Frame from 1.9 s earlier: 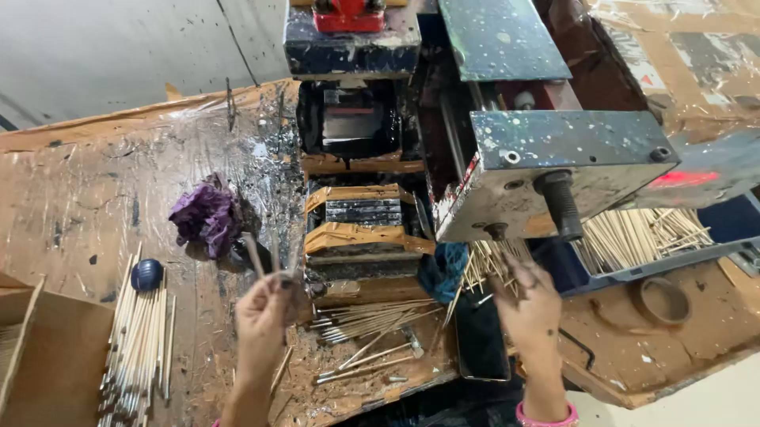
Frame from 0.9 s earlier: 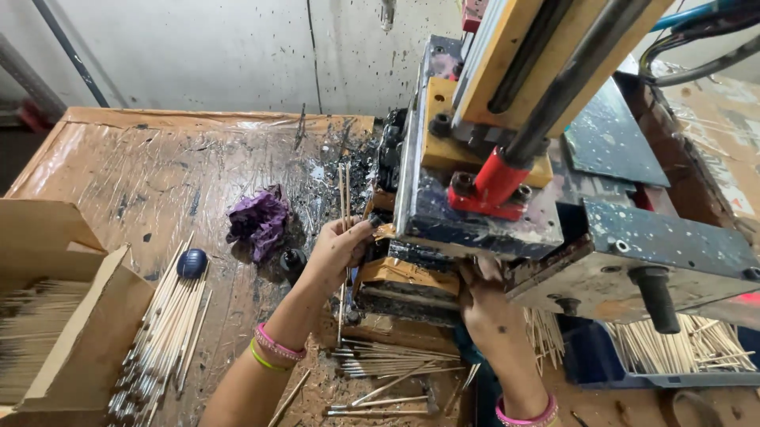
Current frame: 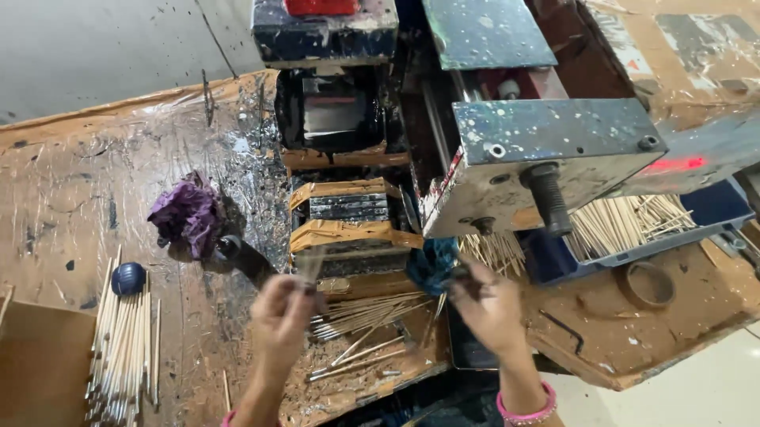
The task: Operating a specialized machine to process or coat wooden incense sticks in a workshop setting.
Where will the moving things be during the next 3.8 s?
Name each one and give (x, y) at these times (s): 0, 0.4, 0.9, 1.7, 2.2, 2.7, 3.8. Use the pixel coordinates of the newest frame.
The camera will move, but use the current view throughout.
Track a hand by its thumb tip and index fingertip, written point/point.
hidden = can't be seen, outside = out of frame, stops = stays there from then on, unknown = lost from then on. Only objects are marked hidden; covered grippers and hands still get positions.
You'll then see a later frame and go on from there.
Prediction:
thin wooden stick: (313, 270) (354, 271) (406, 276) (481, 283) hidden hidden hidden
thin wooden stick: hidden hidden hidden (224, 264) (330, 262) (334, 228) hidden
left hand: (304, 290)/(311, 291) (301, 282)/(304, 295) (282, 192)/(281, 202) (229, 296)/(247, 281) (271, 270)/(281, 281) (266, 217)/(280, 232) (276, 183)/(291, 194)
right hand: (454, 287)/(453, 254) (421, 266)/(412, 252) (404, 221)/(387, 199) (497, 267)/(504, 246) (394, 266)/(385, 247) (418, 257)/(394, 232) (392, 209)/(376, 189)

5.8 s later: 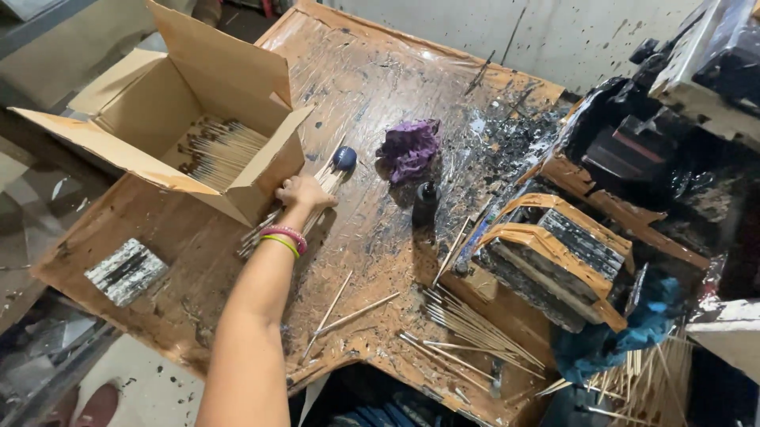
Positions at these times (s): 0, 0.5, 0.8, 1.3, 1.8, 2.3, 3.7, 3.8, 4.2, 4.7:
bundle of thin wooden sticks: (303, 199) (296, 195) (309, 198) (376, 261) (391, 250) (355, 252) (506, 134) (510, 133) (516, 132) (421, 224)
thin wooden stick: hidden hidden hidden (409, 289) (408, 278) hidden (573, 229) (581, 230) (586, 251) (592, 277)
left hand: (335, 205)/(306, 184) (313, 205)/(305, 192) (333, 201)/(326, 198) (390, 275)/(389, 258) (397, 273)/(396, 260) (371, 277)/(368, 277) (515, 190)/(513, 189) (518, 190)/(516, 187) (516, 188)/(517, 183) (416, 244)/(416, 237)

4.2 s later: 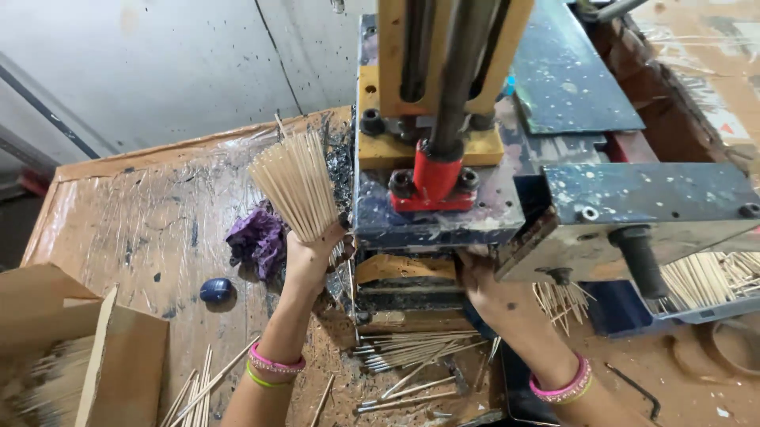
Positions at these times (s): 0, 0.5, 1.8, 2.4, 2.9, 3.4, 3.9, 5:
bundle of thin wooden sticks: (299, 192) (304, 296) (300, 193) (307, 315) (355, 373) (292, 198) (292, 200) (294, 318)
thin wooden stick: (413, 246) (431, 262) hidden hidden hidden hidden hidden hidden
thin wooden stick: hidden hidden hidden hidden (422, 322) (394, 229) hidden hidden
left hand: (339, 228)/(338, 223) (313, 315)/(310, 309) (344, 227)/(343, 216) (324, 340)/(324, 324) (357, 350)/(371, 352) (340, 229)/(338, 223) (336, 233)/(332, 227) (333, 329)/(338, 323)
right hand: (472, 267)/(463, 246) (497, 284)/(491, 264) (475, 263)/(458, 237) (517, 282)/(516, 267) (455, 317)/(446, 291) (459, 259)/(438, 237) (474, 243)/(472, 227) (440, 334)/(431, 319)

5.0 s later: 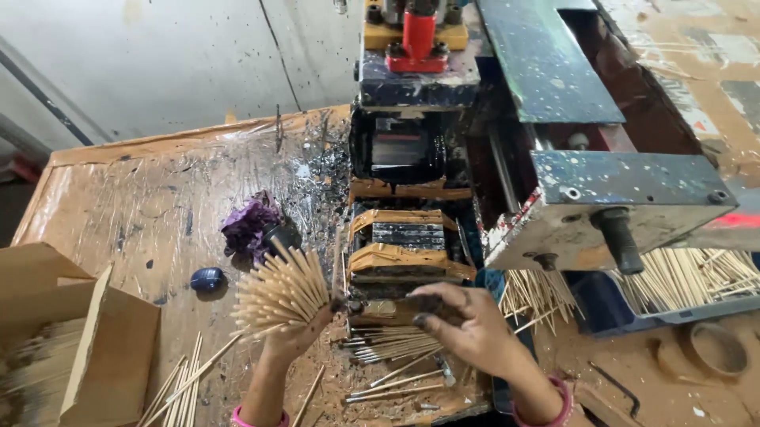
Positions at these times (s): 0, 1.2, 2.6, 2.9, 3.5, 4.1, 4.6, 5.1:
bundle of thin wooden sticks: (285, 299) (258, 241) (283, 196) (208, 295) (268, 247) (298, 184) (246, 226) (379, 332)
thin wooden stick: (336, 267) (377, 252) hidden hidden hidden hidden hidden hidden
thin wooden stick: hidden hidden hidden (269, 246) (387, 277) (396, 259) (405, 240) hidden
left hand: (323, 311)/(329, 306) (311, 258)/(309, 246) (331, 225)/(321, 212) (278, 313)/(266, 309) (318, 277)/(314, 276) (339, 217)/(335, 208) (304, 237)/(284, 223) (366, 338)/(372, 329)
right hand: (427, 313)/(419, 299) (437, 266)/(425, 248) (481, 234)/(473, 211) (531, 282)/(536, 267) (455, 286)/(444, 272) (470, 258)/(454, 229) (478, 264)/(470, 241) (465, 307)/(460, 280)

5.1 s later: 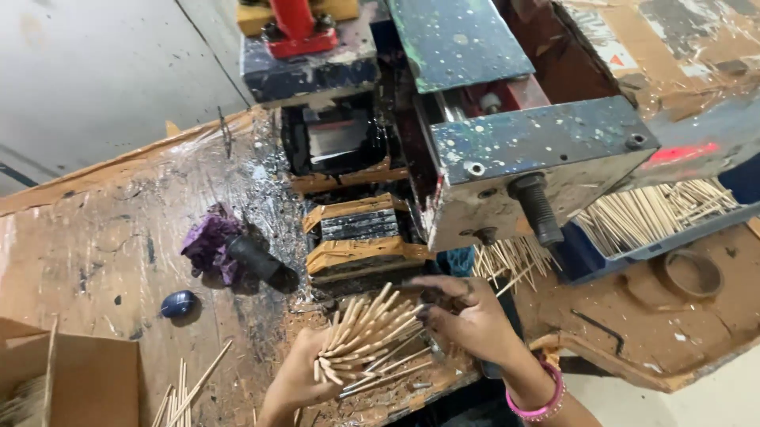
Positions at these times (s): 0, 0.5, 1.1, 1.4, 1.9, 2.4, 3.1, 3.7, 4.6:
bundle of thin wooden sticks: (359, 340) (243, 208) (253, 193) (200, 282) (332, 323) (244, 197) (220, 247) (364, 336) (251, 196)
thin wooden stick: (398, 323) (348, 229) hidden hidden hidden hidden hidden hidden hidden
thin wooden stick: hidden hidden hidden (233, 244) (388, 321) (350, 213) (355, 227) hidden hidden
left hand: (346, 350)/(352, 339) (293, 234)/(292, 224) (300, 222)/(294, 211) (253, 290)/(254, 293) (342, 353)/(349, 325) (299, 224)/(291, 213) (274, 248)/(261, 238) (361, 367)/(367, 334) (303, 224)/(299, 219)
right hand: (434, 304)/(426, 277) (421, 235)/(395, 220) (418, 219)/(404, 191) (474, 255)/(475, 243) (429, 299)/(418, 288) (421, 218)/(397, 205) (443, 229)/(438, 217) (432, 311)/(425, 301) (422, 253)/(410, 225)

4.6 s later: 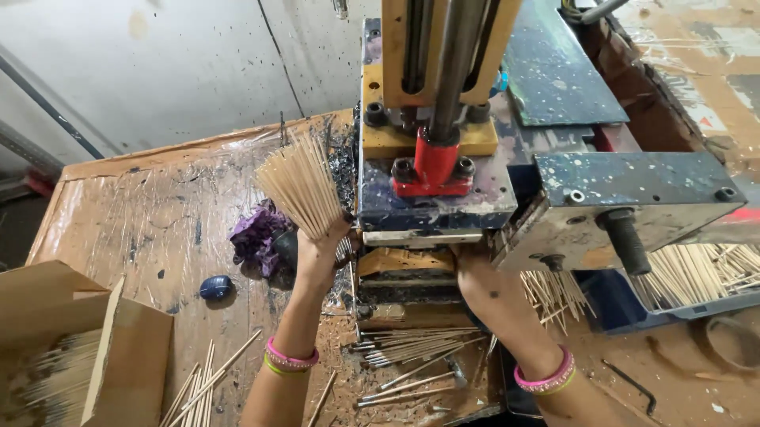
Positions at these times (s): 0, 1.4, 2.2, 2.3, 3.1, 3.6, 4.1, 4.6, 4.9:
bundle of thin wooden sticks: (303, 190) (302, 193) (320, 295) (307, 316) (326, 320) (291, 333) (303, 288) (279, 182) (290, 179)
thin wooden stick: hidden (399, 226) (407, 247) (437, 260) hidden hidden hidden hidden hidden
thin wooden stick: hidden hidden hidden hidden (383, 294) (395, 347) (410, 312) (406, 214) (350, 226)
left hand: (346, 223)/(343, 218) (347, 230)/(340, 222) (332, 305)/(335, 302) (325, 332)/(327, 323) (363, 329)/(363, 316) (330, 343)/(329, 339) (343, 319)/(348, 308) (337, 216)/(332, 208) (343, 209)/(348, 200)
right hand: (463, 268)/(455, 239) (466, 248)/(446, 229) (487, 267)/(472, 243) (511, 280)/(511, 262) (446, 327)/(434, 300) (443, 345)/(436, 330) (461, 310)/(456, 297) (494, 238)/(476, 210) (464, 275)/(456, 260)

